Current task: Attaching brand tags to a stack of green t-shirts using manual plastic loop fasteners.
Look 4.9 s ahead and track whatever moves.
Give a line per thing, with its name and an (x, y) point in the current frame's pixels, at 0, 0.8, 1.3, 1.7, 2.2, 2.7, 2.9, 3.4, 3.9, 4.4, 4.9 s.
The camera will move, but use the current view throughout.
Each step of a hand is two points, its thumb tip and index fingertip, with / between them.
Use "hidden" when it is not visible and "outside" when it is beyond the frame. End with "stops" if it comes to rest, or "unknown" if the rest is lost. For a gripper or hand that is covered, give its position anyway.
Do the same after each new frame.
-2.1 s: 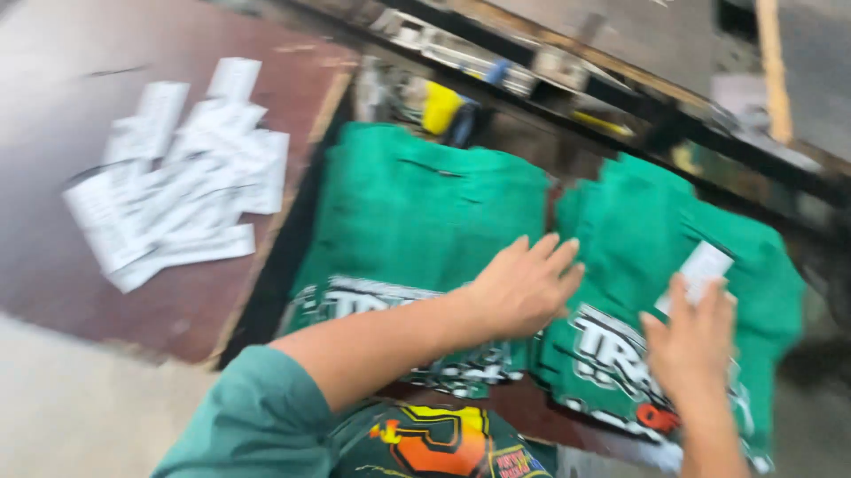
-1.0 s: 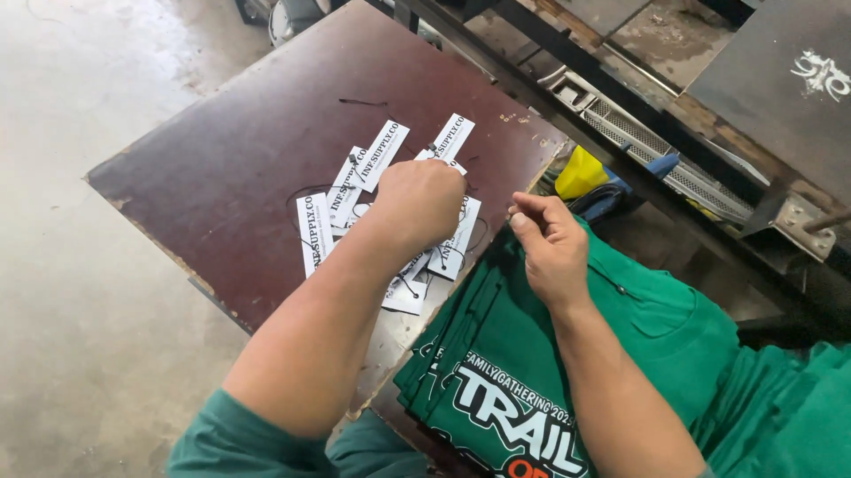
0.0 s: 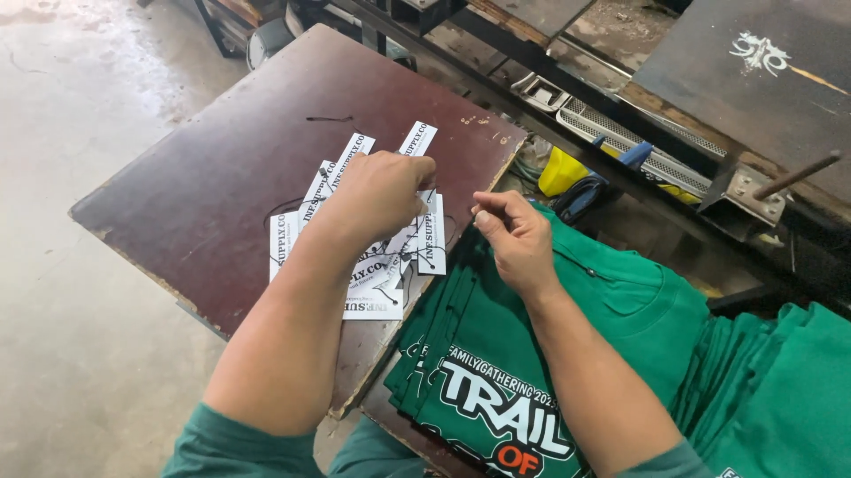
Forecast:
white brand tag with black loop: (423, 202) (446, 185) (455, 195) (442, 171) (508, 210) (517, 265) (531, 296) (520, 285) (524, 292) (525, 293) (503, 292)
left hand: (415, 205)/(423, 193) (439, 189)/(454, 180) (449, 204)/(463, 192) (443, 178)/(463, 166) (508, 206)/(528, 197) (545, 228)/(555, 208) (560, 258)/(570, 239) (555, 248)/(559, 227) (556, 257)/(565, 237) (525, 277)/(527, 262) (618, 304)/(630, 288)
right hand: (477, 212)/(475, 197) (461, 235)/(477, 172) (459, 235)/(471, 178) (483, 208)/(478, 206) (582, 236)/(583, 216) (576, 314)/(568, 318) (554, 316)/(572, 261) (557, 304)/(557, 275) (568, 303)/(552, 301) (671, 332)/(674, 310) (638, 300)/(639, 294)

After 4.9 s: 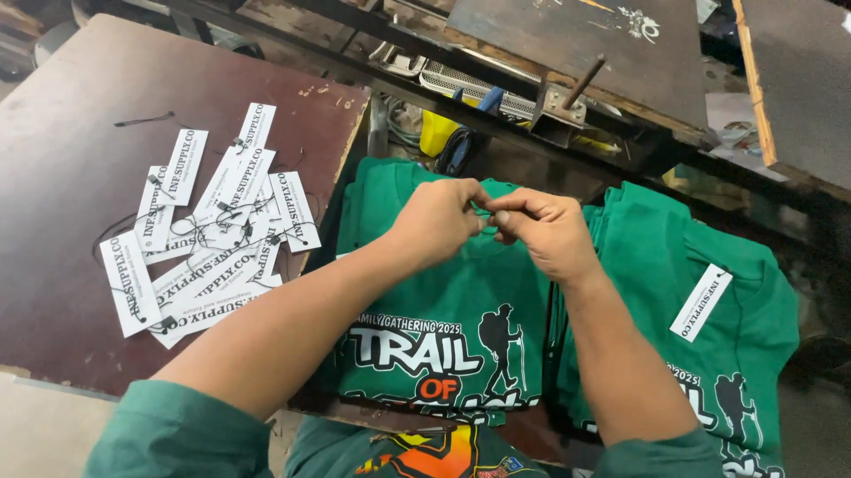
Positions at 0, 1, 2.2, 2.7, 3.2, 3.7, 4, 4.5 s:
white brand tag with black loop: (387, 248) (345, 258) (402, 262) stops
left hand: (479, 225)/(486, 209) (446, 205)/(440, 212) (444, 196)/(439, 195) (450, 192)/(451, 192) (450, 194)/(448, 196) stops
right hand: (492, 216)/(491, 211) (469, 197)/(477, 190) (459, 214)/(460, 204) (467, 196)/(472, 202) stops

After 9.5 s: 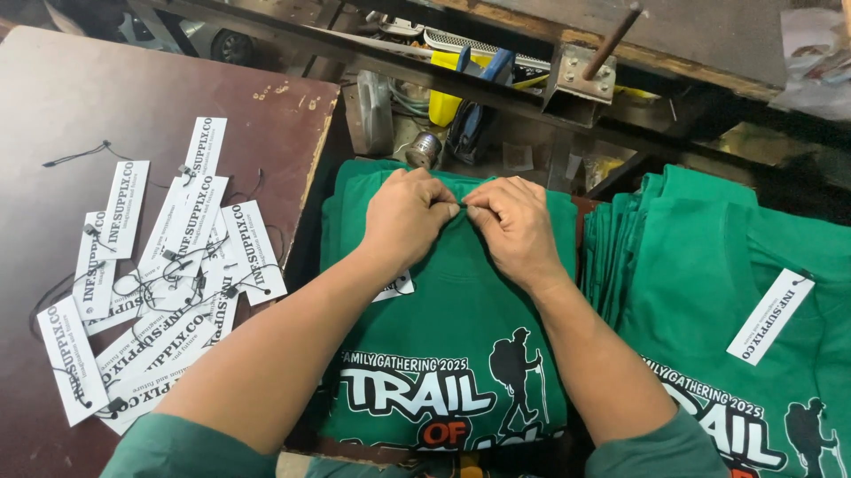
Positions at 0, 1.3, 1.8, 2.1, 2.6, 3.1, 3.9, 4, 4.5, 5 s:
right hand: (466, 205)/(471, 211) (465, 211)/(472, 211) (463, 210)/(468, 207) (462, 210)/(468, 208) (464, 209)/(470, 208) (464, 209)/(468, 207) (476, 199)/(473, 199) (475, 198)/(473, 199) (466, 205)/(472, 214) (515, 180)/(509, 188)

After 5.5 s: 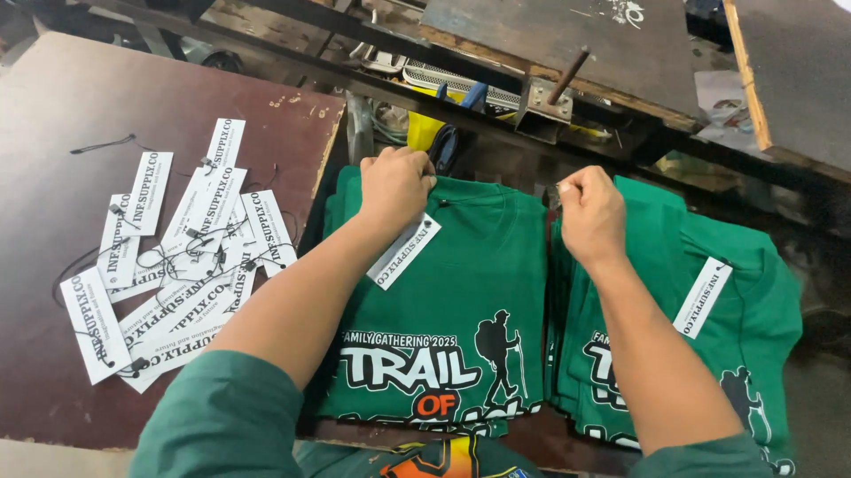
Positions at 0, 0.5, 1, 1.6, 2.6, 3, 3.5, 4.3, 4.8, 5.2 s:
white brand tag with black loop: (403, 251) (425, 230) (425, 230) (425, 230) (425, 230) (424, 234) (436, 227) (687, 245) (757, 255) (757, 255)
folded green printed t-shirt: (439, 303) (439, 303) (439, 303) (439, 303) (457, 294) (463, 292) (472, 286) (696, 325) (681, 324) (681, 324)
left hand: (429, 182)/(425, 177) (425, 176)/(411, 160) (507, 299)/(510, 240) (546, 422)/(545, 342) (469, 370)/(484, 331) (482, 403)/(499, 371) (466, 392)/(495, 360) (634, 241)/(601, 231) (698, 289)/(712, 232) (686, 270)/(691, 230)
right hand: (568, 185)/(568, 190) (585, 222)/(589, 221) (522, 296)/(536, 256) (531, 331)/(551, 296) (602, 383)/(548, 329) (566, 245)/(572, 206) (548, 237)/(567, 189) (770, 300)/(803, 263) (811, 292)/(817, 263) (740, 281)/(749, 271)

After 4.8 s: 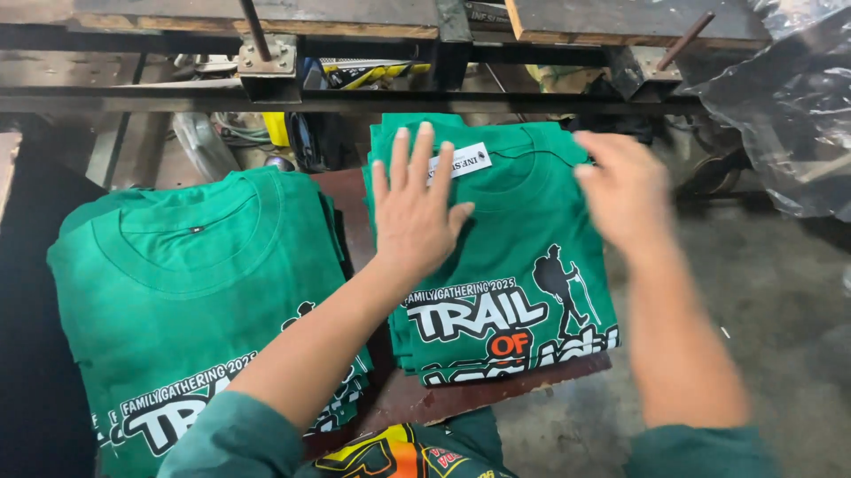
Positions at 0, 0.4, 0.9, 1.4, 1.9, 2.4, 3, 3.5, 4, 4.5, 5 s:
white brand tag with black loop: (455, 163) (455, 163) (476, 148) (445, 188) stops
left hand: (469, 207)/(447, 147) (469, 189)/(454, 148) (472, 178)/(466, 144) (251, 164)/(209, 143) outside outside outside outside outside outside outside
right hand: (582, 169)/(575, 140) (539, 178)/(541, 166) (523, 223)/(524, 208) (454, 230)/(454, 227) (65, 260)/(25, 221) outside outside outside outside outside (126, 218)/(110, 227)

